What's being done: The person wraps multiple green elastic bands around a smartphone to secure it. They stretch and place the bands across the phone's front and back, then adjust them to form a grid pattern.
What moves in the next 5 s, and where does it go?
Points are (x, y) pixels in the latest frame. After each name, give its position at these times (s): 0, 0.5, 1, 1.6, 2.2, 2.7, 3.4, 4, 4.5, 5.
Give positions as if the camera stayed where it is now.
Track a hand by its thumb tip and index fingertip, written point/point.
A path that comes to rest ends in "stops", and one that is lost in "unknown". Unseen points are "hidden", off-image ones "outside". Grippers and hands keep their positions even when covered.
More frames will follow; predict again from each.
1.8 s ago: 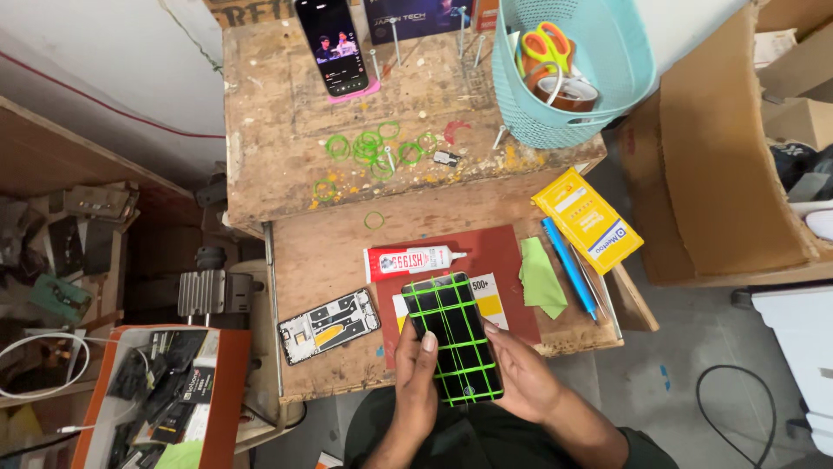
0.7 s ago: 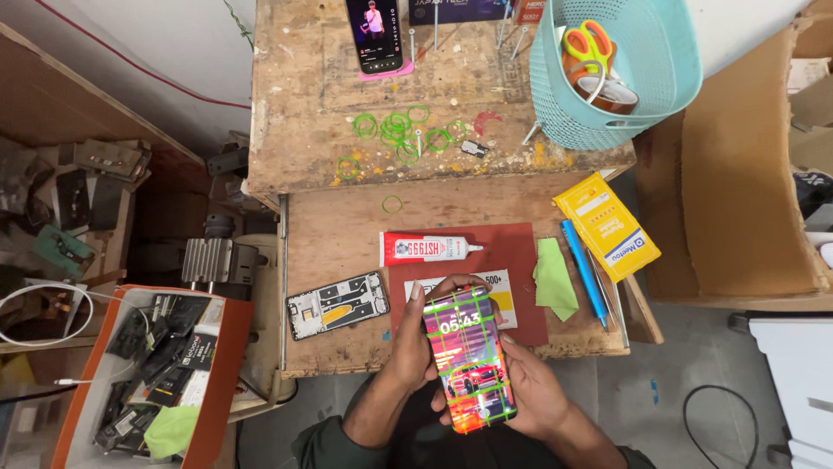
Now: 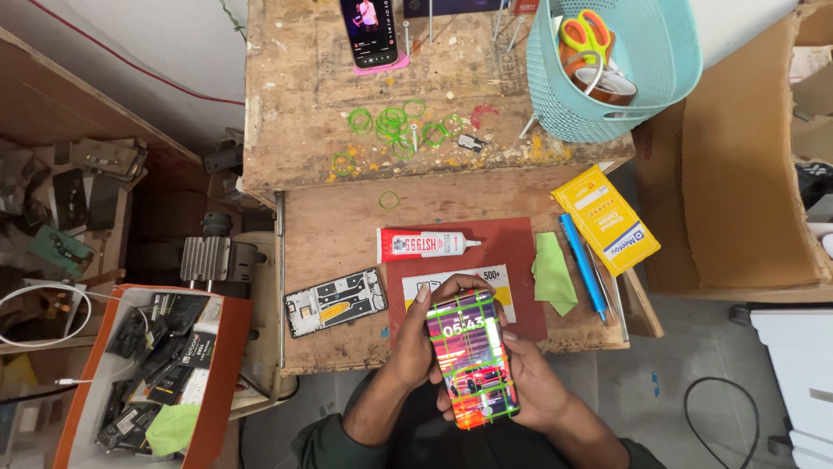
smartphone wrapped in green elastic bands: (471, 360) (475, 359) (471, 362) (472, 363) (478, 363) (479, 363) (558, 306) (499, 280) (481, 323) (474, 349)
left hand: (423, 284)/(487, 292) (429, 285)/(491, 292) (429, 283)/(489, 295) (429, 283)/(489, 294) (433, 283)/(495, 292) (427, 281)/(499, 292) (419, 300)/(415, 280) (452, 327)/(437, 284) (483, 338)/(480, 271) (477, 389)/(479, 301)
right hand: (506, 329)/(446, 352) (509, 329)/(451, 349) (508, 341)/(447, 361) (510, 344)/(449, 360) (512, 342)/(453, 358) (514, 341)/(454, 358) (599, 310)/(537, 284) (533, 284)/(483, 267) (480, 359)/(488, 290) (483, 407)/(492, 335)

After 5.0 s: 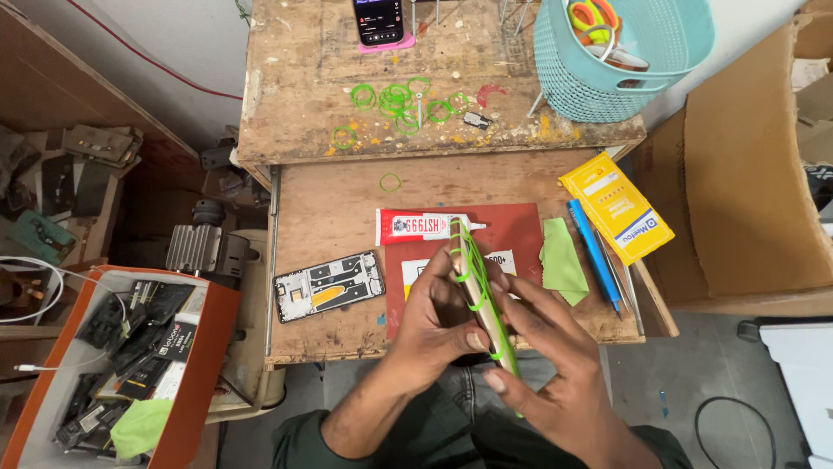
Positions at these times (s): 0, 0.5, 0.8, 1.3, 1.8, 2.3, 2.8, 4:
smartphone wrapped in green elastic bands: (482, 302) (475, 300) (483, 306) (485, 314) (437, 309) (428, 309) (425, 306) (451, 311)
left hand: (487, 337)/(488, 253) (478, 341)/(482, 259) (500, 357)/(491, 267) (475, 353)/(495, 269) (398, 294)/(433, 239) (401, 316)/(411, 242) (417, 320)/(405, 232) (423, 270)/(474, 256)
right hand: (490, 369)/(501, 291) (486, 381)/(496, 342) (484, 367)/(491, 316) (497, 398)/(509, 379) (484, 430)/(495, 371) (482, 399)/(494, 367) (475, 397)/(506, 380) (461, 395)/(483, 372)

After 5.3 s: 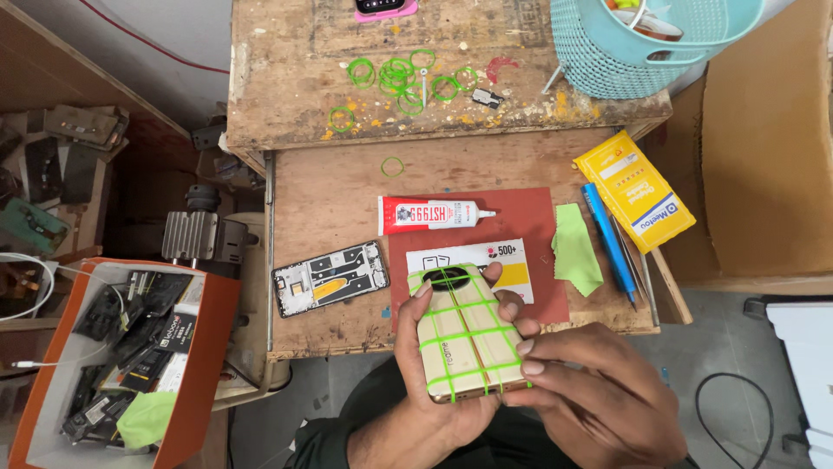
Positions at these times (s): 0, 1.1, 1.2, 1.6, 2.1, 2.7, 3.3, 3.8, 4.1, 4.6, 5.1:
smartphone wrapped in green elastic bands: (466, 331) (446, 322) (448, 322) (453, 323) (442, 311) (448, 331) (441, 341) (441, 350) (448, 351) (462, 337) (460, 335)
left hand: (422, 287)/(497, 273) (400, 292)/(457, 272) (403, 293)/(459, 273) (402, 291)/(472, 266) (437, 302)/(451, 222) (423, 313)/(427, 282) (419, 336)/(426, 297) (434, 366)/(445, 323) (441, 372)/(450, 326) (494, 376)/(490, 339) (494, 362)/(480, 324)
right hand: (504, 386)/(532, 362) (509, 352)/(497, 330) (500, 360)/(498, 329) (568, 352)/(545, 310) (498, 371)/(489, 336) (485, 378)/(501, 351) (482, 404)/(499, 366) (466, 390)/(456, 385) (473, 387)/(465, 385) (524, 376)/(530, 323) (536, 344)/(521, 325)

